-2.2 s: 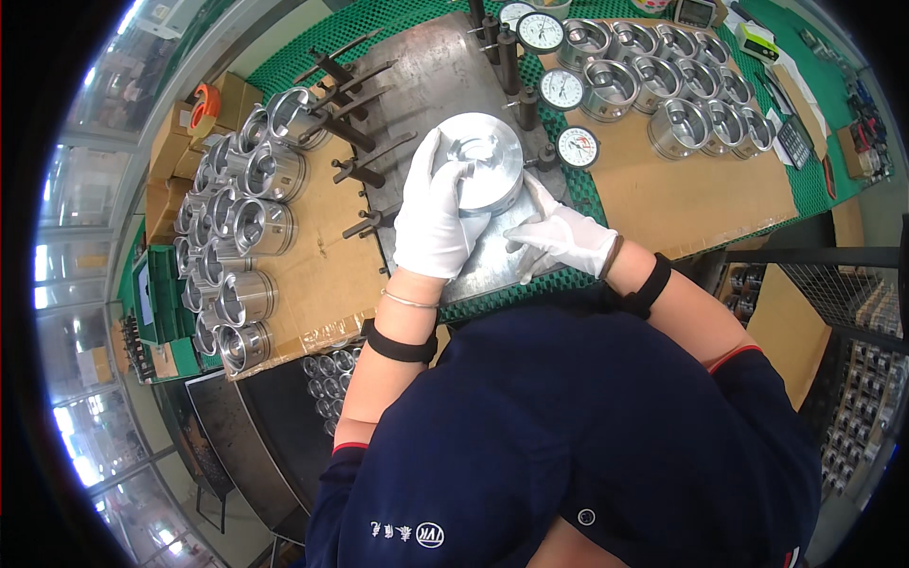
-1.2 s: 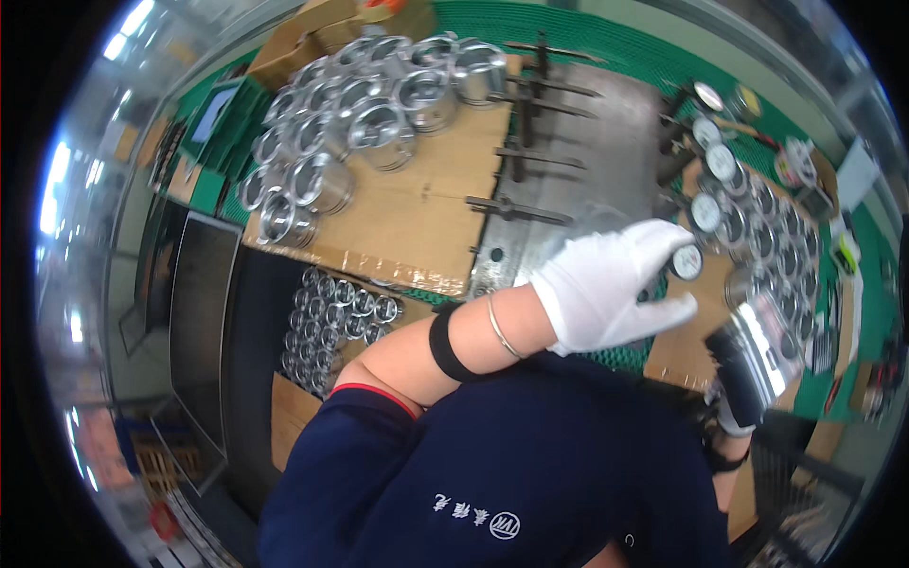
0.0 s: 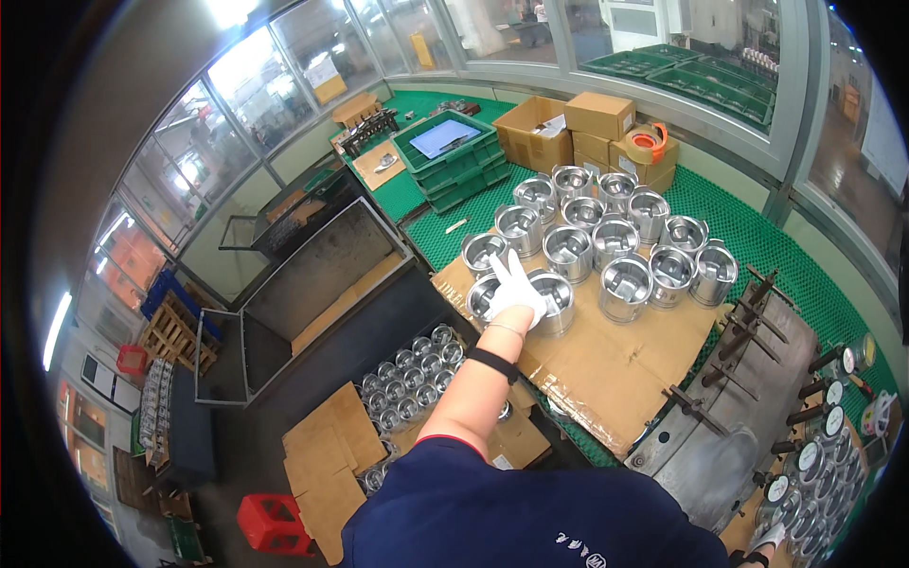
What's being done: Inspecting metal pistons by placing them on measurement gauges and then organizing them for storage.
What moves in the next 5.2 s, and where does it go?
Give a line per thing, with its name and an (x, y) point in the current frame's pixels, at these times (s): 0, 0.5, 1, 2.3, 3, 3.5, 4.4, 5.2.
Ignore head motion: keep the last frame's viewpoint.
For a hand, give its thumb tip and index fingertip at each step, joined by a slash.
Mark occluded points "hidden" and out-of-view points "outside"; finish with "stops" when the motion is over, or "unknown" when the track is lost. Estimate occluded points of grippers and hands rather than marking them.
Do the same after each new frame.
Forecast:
silver metal piston: (768, 523) (771, 521) (766, 520) (782, 508) stops
silver metal piston: (484, 298) (484, 298) (454, 292) (651, 444) (734, 480) (744, 458) (758, 447) (766, 551)
left hand: (540, 300)/(507, 251) (504, 293)/(486, 266) (503, 301)/(487, 272) (631, 427)/(640, 399) (693, 498)/(741, 456) (714, 478)/(744, 456) (727, 467)/(757, 445) (734, 487)/(770, 435)
right hand: (782, 521)/(777, 523) (775, 519)/(769, 519) (781, 517)/(771, 521) (772, 528)/(777, 507) (711, 494)/(758, 452) (703, 509)/(726, 478) (708, 494)/(742, 466) (761, 563)/(757, 556)

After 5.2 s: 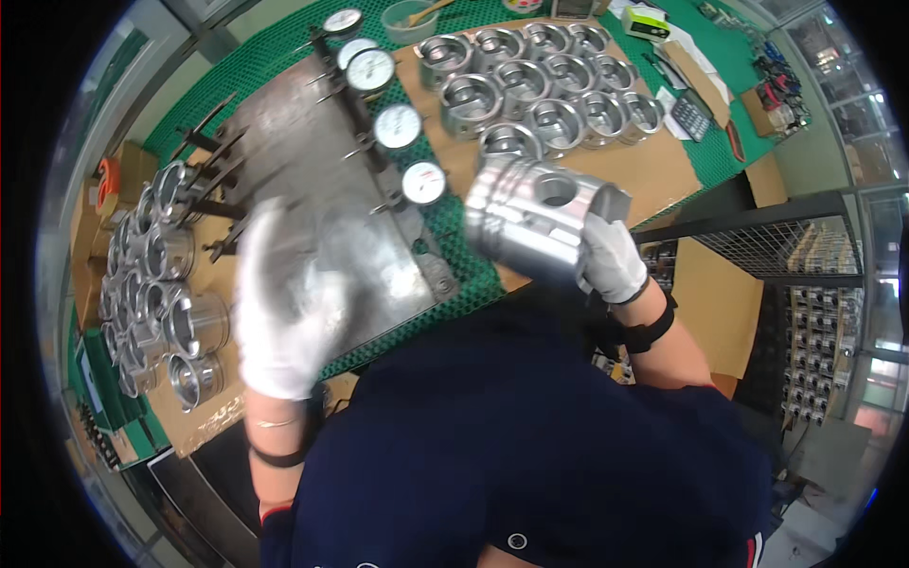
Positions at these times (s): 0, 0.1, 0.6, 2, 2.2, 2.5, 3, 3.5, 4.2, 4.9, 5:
silver metal piston: (540, 216) (623, 192) (661, 168) stops
silver metal piston: (196, 378) (196, 378) (199, 375) (326, 277) (342, 245) (339, 217) (337, 214) (335, 213) (627, 182) (621, 171) (620, 171)
silver metal piston: (196, 322) (196, 322) (196, 322) (196, 322) (196, 322) (196, 322) (196, 322) (196, 322) (198, 315) (229, 367) (234, 365)
left hand: (335, 293)/(289, 218) (211, 302)/(168, 277) (199, 355)/(184, 355) (354, 307)/(300, 276) (361, 281)/(307, 248) (350, 259)/(309, 219) (348, 255)/(309, 221) (345, 256)/(310, 227) (211, 320)/(188, 313) (203, 344)/(211, 348) (198, 355)/(209, 351)
right hand: (559, 224)/(545, 223) (637, 200)/(622, 213) (674, 168)/(665, 179) (359, 306)/(326, 229) (384, 300)/(381, 238) (382, 281)/(390, 211) (379, 275)/(391, 212) (379, 279)/(383, 211) (640, 183)/(631, 204) (638, 157)/(643, 144) (568, 171)/(562, 143)

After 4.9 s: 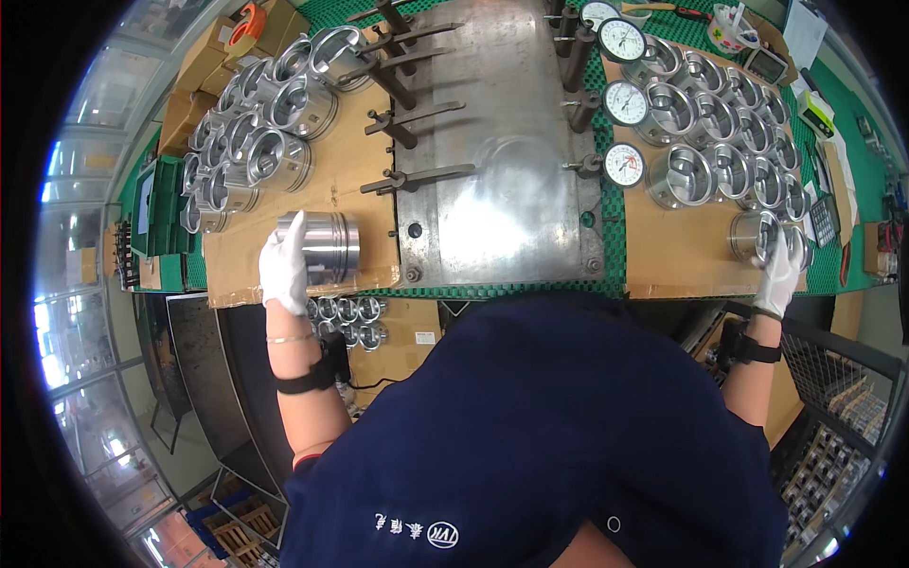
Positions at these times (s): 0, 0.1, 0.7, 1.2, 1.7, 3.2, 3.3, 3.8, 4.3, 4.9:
silver metal piston: (320, 248) (334, 247) (503, 224) (511, 194) (522, 150) (715, 254) (719, 250) (723, 239) stops
silver metal piston: (277, 158) (277, 158) (277, 158) (277, 158) (277, 158) (275, 159) (277, 158) (277, 226) (437, 236) (501, 211)
left hand: (302, 214)/(305, 222) (298, 223)/(309, 223) (495, 279)/(449, 194) (507, 237)/(500, 192) (509, 194)/(510, 148) (281, 172)/(267, 163) (283, 169)/(267, 163) (283, 212)/(262, 201) (356, 227)/(392, 194) (501, 249)/(489, 188)
right hand: (777, 234)/(782, 224) (730, 218)/(732, 191) (515, 272)/(523, 164) (550, 253)/(562, 188) (537, 234)/(559, 175) (725, 261)/(712, 275) (728, 258)/(716, 271) (758, 242)/(754, 242) (480, 315)/(505, 147) (500, 245)/(501, 149)

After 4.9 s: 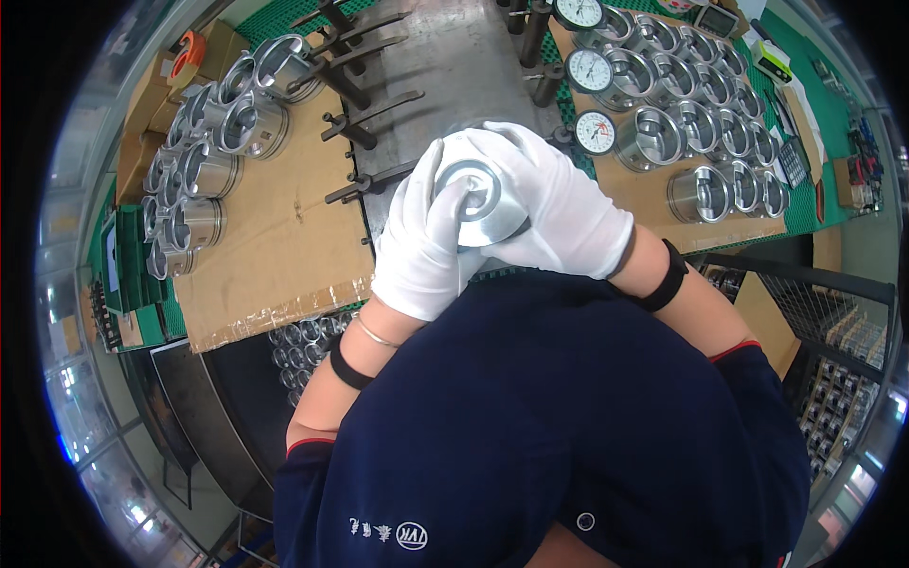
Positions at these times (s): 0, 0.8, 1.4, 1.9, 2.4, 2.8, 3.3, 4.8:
silver metal piston: (480, 196) (491, 132) (508, 184) (660, 236) (642, 208) stops
left hand: (483, 236)/(464, 174) (481, 175)/(469, 139) (492, 193)/(473, 158) (552, 300)/(557, 257) (530, 330)/(517, 310) (553, 341)/(533, 320) (549, 326)/(531, 302) (552, 304)/(546, 285)
right hand: (484, 231)/(472, 131) (513, 223)/(530, 153) (530, 244)/(545, 165) (671, 244)/(659, 253) (687, 212)/(686, 201) (693, 185)/(711, 136) (685, 169)/(708, 137) (699, 182)/(708, 170)

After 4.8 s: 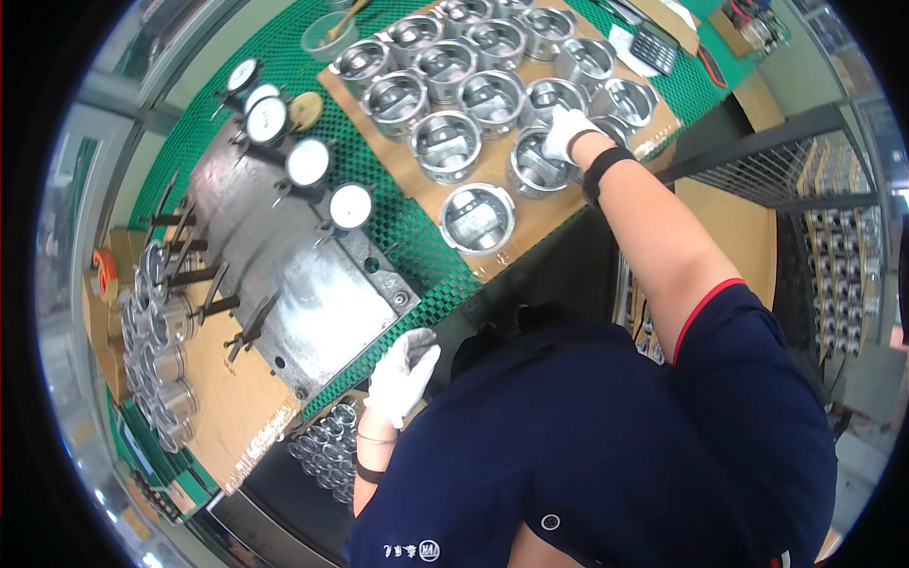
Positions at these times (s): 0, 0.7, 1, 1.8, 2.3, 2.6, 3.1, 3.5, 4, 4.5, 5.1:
silver metal piston: (623, 105) (623, 105) (623, 105) (623, 105) (623, 105) (623, 105) (623, 105) (623, 105) (623, 105) (623, 105) (607, 121)
bunch of three silver pistons: (565, 135) (677, 246) (719, 336) (661, 419) (688, 399) (686, 397) (701, 396) (701, 396) (701, 396) hidden hidden
bunch of three silver pistons: hidden hidden hidden (417, 126) (562, 216) (707, 305) (713, 342) (724, 340) stops
bunch of three silver pistons: hidden hidden hidden hidden hidden hidden hidden hidden (532, 24) (476, 26) (472, 30)
left hand: (435, 355)/(427, 338) (432, 198)/(459, 147) (418, 178)/(462, 121) (425, 140)/(413, 109) (545, 197)/(541, 171) (691, 301)/(698, 287) (705, 343)/(707, 343) (696, 312)/(705, 298) (533, 101)/(514, 75) (482, 31)/(485, 12) (487, 53)/(498, 28)
right hand: (545, 141)/(553, 120) (669, 254)/(666, 232) (708, 336)/(712, 329) (656, 422)/(664, 430) (678, 392)/(683, 393) (676, 393)/(681, 394) (668, 436)/(665, 438) (667, 397)/(663, 396) (671, 339)/(668, 337) (656, 122)/(654, 109) (586, 94)/(565, 85)

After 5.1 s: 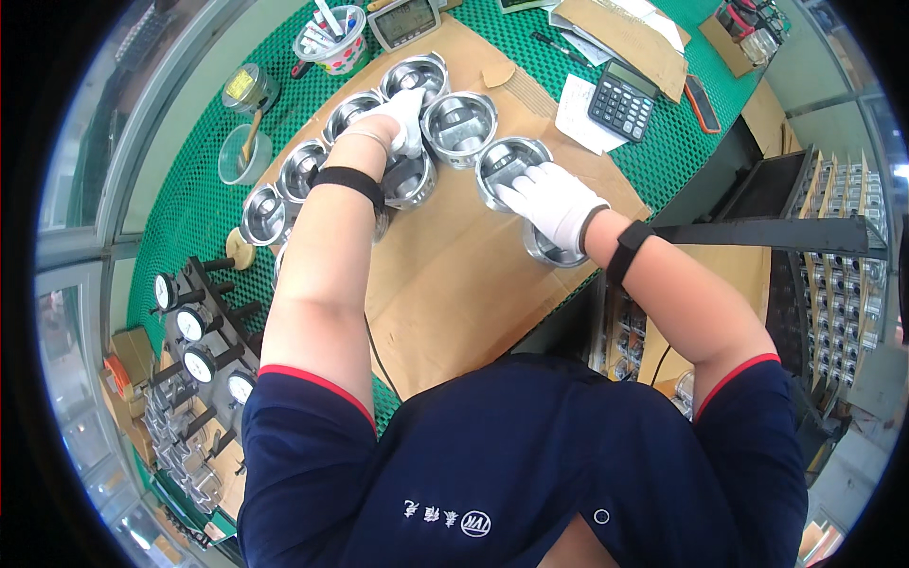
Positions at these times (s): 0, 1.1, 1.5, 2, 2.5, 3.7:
bunch of three silver pistons: hidden (493, 158) (618, 274) (712, 369) (725, 341) (741, 346)
bunch of three silver pistons: (391, 128) (395, 125) (394, 137) (403, 148) (652, 310) (714, 306)
left hand: (415, 151)/(429, 107) (415, 150)/(419, 105) (375, 138)/(397, 117) (388, 160)/(392, 121) (621, 311)/(633, 273) (622, 295)/(629, 274)
right hand: (528, 208)/(502, 198) (481, 165)/(476, 149) (597, 275)/(595, 255) (698, 363)/(704, 353) (713, 337)/(717, 332) (683, 374)/(685, 361)

